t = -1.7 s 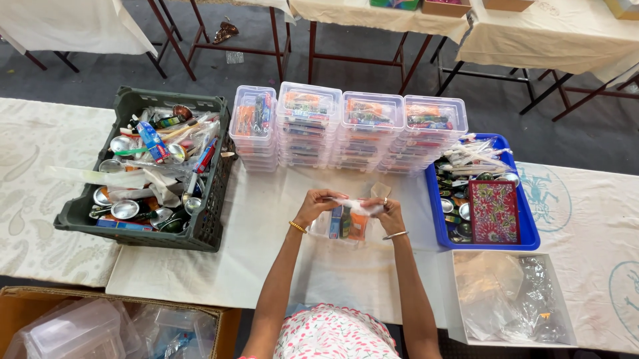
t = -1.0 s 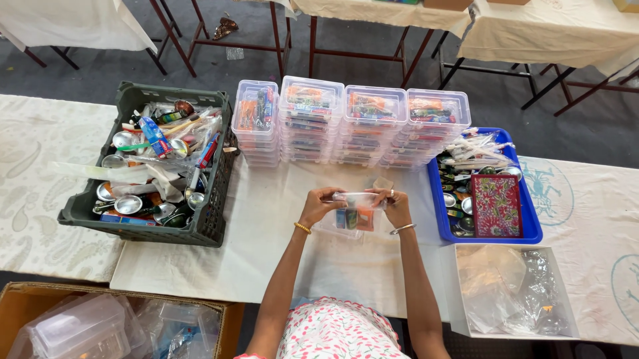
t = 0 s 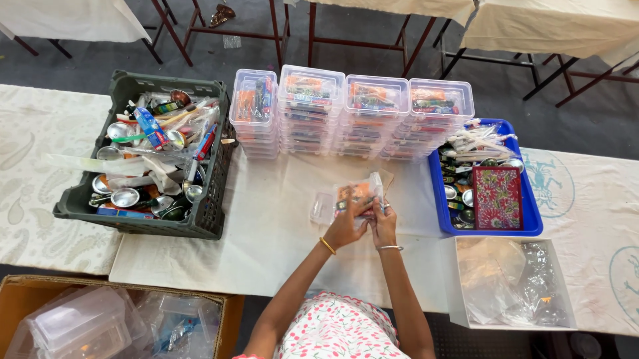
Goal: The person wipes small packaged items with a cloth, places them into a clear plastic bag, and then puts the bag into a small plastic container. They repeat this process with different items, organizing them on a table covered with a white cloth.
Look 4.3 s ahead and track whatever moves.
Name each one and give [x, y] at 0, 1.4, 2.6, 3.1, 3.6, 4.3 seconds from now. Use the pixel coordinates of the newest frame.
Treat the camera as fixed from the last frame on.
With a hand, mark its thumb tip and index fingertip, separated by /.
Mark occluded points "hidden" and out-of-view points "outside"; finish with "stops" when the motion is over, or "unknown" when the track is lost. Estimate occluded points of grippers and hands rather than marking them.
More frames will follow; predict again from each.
clear plastic bag of toiletries: [359, 196] [342, 207] [333, 201] stops
small clear lidded container: [327, 209] [338, 203] [334, 200] stops
left hand: [368, 221]/[353, 186] [324, 179]/[323, 177] [321, 178]/[321, 175] [322, 179]/[323, 175] [320, 224]/[328, 210] [320, 205]/[319, 188]
right hand: [376, 200]/[372, 200] [366, 205]/[361, 203] [341, 210]/[345, 190] [339, 210]/[347, 196] [353, 216]/[355, 193] [355, 204]/[359, 195]

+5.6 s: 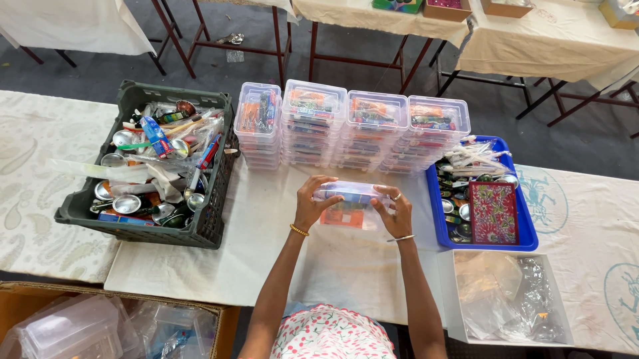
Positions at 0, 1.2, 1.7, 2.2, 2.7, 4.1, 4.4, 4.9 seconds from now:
clear plastic bag of toiletries: [348, 207] [336, 214] [300, 195] [271, 187] [271, 185] [254, 180] stops
small clear lidded container: [348, 204] [336, 213] [297, 192] [268, 185] [269, 183] [254, 178] stops
red and blue toothpaste box: [208, 153] [208, 153] [208, 153] [208, 153] [208, 153] [213, 153] [275, 190] [290, 212]
left hand: [342, 198]/[334, 178] [331, 243]/[340, 233] [287, 255]/[272, 231] [275, 259]/[264, 241] [272, 255]/[265, 240] [224, 165]/[217, 157] [271, 207]/[270, 195] [289, 220]/[287, 207]
right hand: [370, 199]/[376, 187] [364, 214]/[360, 215] [315, 195]/[323, 199] [285, 200]/[297, 195] [291, 201]/[299, 187] [297, 219]/[301, 208] [303, 195]/[314, 178] [320, 205]/[321, 203]

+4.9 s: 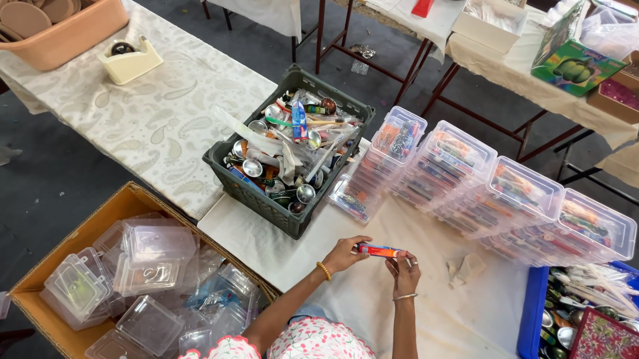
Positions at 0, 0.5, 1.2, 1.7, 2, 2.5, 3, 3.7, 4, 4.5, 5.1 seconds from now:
red and blue toothpaste box: [380, 251] [381, 238] [382, 230] [383, 231] [382, 232] [383, 231] [393, 240] [399, 264] [396, 264] [399, 255] [395, 264]
blue toothpaste pack: [299, 121] [299, 121] [299, 121] [299, 121] [299, 121] [299, 121] [299, 121] [299, 121] [297, 126] [295, 132] [292, 182]
left hand: [368, 254]/[371, 240] [361, 243]/[367, 230] [366, 239]/[370, 224] [367, 239]/[369, 223] [367, 239]/[370, 224] [365, 235]/[369, 221] [374, 232]/[382, 217] [318, 116]/[322, 106] [316, 113]/[319, 112] [330, 126]/[332, 118] [326, 125]/[329, 120]
right hand: [402, 252]/[402, 250] [405, 244]/[416, 235] [407, 235]/[412, 221] [403, 234]/[410, 226] [408, 232]/[407, 228] [412, 232]/[401, 218] [420, 241]/[410, 231] [414, 274]/[419, 271] [411, 274]/[410, 283] [404, 258]/[422, 265] [375, 241]/[370, 241]

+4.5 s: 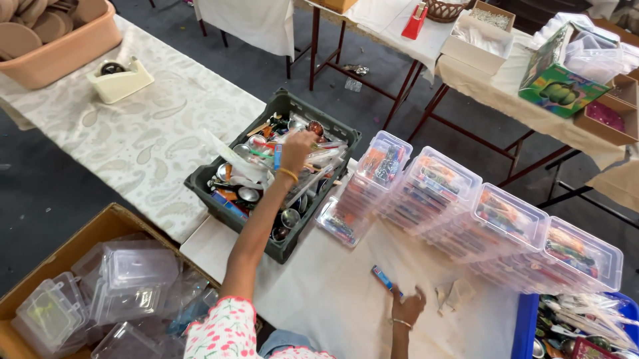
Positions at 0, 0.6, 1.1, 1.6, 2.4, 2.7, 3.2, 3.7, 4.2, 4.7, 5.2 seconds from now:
small beige wiping cloth: [454, 295] [454, 295] [454, 295] [454, 295] [454, 295] [446, 315] [430, 322] [454, 332] [446, 318] [465, 323] [458, 327]
small dark green tube: hidden [369, 268] [382, 296] [384, 302] [415, 330] stops
small orange packet: hidden hidden hidden hidden [340, 176] [380, 262] [423, 291] [429, 289] [435, 286] [427, 329] [421, 326]
blue toothpaste pack: [279, 158] [274, 212] stops
left hand: [315, 150]/[317, 143] [311, 149]/[314, 143] [300, 146]/[298, 143] [294, 143]/[295, 145] [334, 189]/[335, 179] [375, 270]/[378, 263] [413, 314]/[415, 304] [419, 328]/[426, 328] [408, 305]/[418, 303] [431, 334]/[432, 330] [423, 325]/[427, 325]
right hand: [392, 284]/[410, 291] [361, 269]/[356, 268] [373, 300]/[370, 309] [376, 302]/[373, 311] [435, 310]/[458, 295] [434, 313]/[441, 314] [416, 317]/[422, 308] [441, 313]/[445, 302] [430, 305]/[429, 296] [456, 305]/[444, 299] [444, 306]/[435, 301]

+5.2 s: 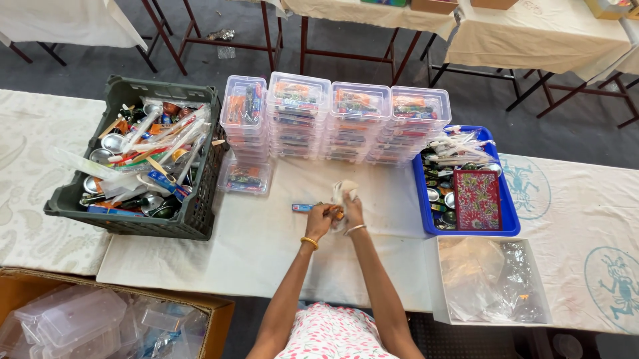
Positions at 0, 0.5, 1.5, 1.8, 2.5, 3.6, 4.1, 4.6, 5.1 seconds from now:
small beige wiping cloth: [345, 191] [345, 192] [349, 203] [347, 199] [342, 199] [337, 214] [324, 212] [338, 230] [401, 216]
small orange packet: [335, 212] [336, 208] [342, 207] [340, 208] [340, 217] [326, 209] [314, 213] [325, 212] [388, 219]
left hand: [335, 210]/[339, 210] [338, 207]/[336, 214] [342, 217]/[338, 203] [340, 215]/[342, 208] [339, 211]/[345, 208] [327, 210]/[325, 208] [321, 217]/[324, 209] [326, 215]/[321, 211] [297, 218]/[297, 211]
right hand: [345, 189]/[340, 190] [350, 194]/[339, 195] [352, 204]/[354, 207] [351, 203]/[355, 200] [351, 205]/[351, 195] [340, 212]/[341, 206] [320, 221]/[327, 201] [342, 215]/[343, 218] [405, 217]/[404, 218]

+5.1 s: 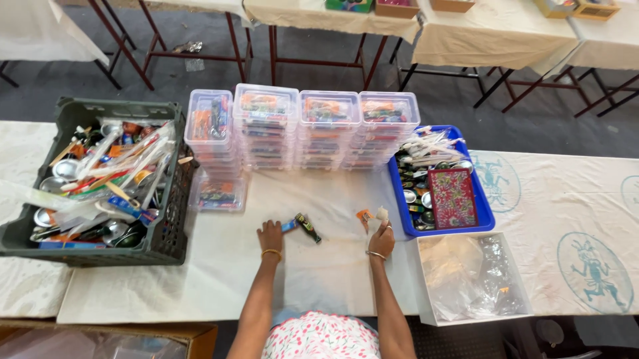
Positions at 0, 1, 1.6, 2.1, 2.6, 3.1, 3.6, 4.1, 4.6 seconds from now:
small beige wiping cloth: [379, 219] [337, 197] [339, 199] [316, 228] [315, 241] [292, 230] [316, 245] [314, 221] [316, 222]
red and blue toothpaste box: [288, 226] [327, 225] [332, 228] [324, 200] [297, 222] [281, 218] [297, 217] stops
left hand: [276, 229]/[277, 221] [329, 231]/[332, 232] [323, 235]/[333, 246] [306, 236]/[303, 225] [305, 229]/[296, 214] [288, 227]/[285, 214] [304, 229]/[305, 218] [312, 222]/[312, 212] [311, 219]/[311, 214]
right hand: [383, 220]/[383, 221] [346, 194]/[331, 196] [347, 193]/[333, 190] [320, 213]/[314, 218] [314, 224]/[317, 239] [287, 237]/[298, 214] [300, 236]/[300, 237] [312, 223]/[318, 215] [310, 231]/[317, 219]

